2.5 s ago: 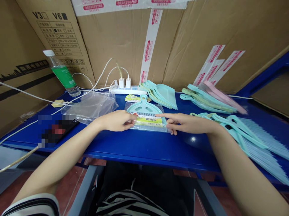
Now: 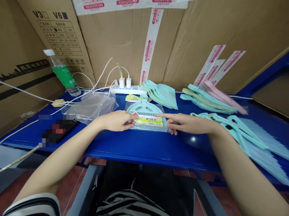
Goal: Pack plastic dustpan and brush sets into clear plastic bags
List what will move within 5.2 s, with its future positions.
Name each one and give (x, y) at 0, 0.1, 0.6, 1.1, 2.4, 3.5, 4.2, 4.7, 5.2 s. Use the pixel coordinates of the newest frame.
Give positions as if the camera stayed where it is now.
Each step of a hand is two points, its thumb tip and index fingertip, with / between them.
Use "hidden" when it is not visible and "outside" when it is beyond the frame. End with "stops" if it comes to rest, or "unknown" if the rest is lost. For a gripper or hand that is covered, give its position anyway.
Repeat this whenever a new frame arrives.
right hand: (164, 126)/(151, 115) (165, 126)/(151, 115) (164, 126)/(151, 115) (165, 126)/(151, 115) (164, 126)/(150, 115) (161, 124)/(150, 116) (162, 129)/(151, 116) (161, 129)/(157, 124) (159, 127)/(163, 126)

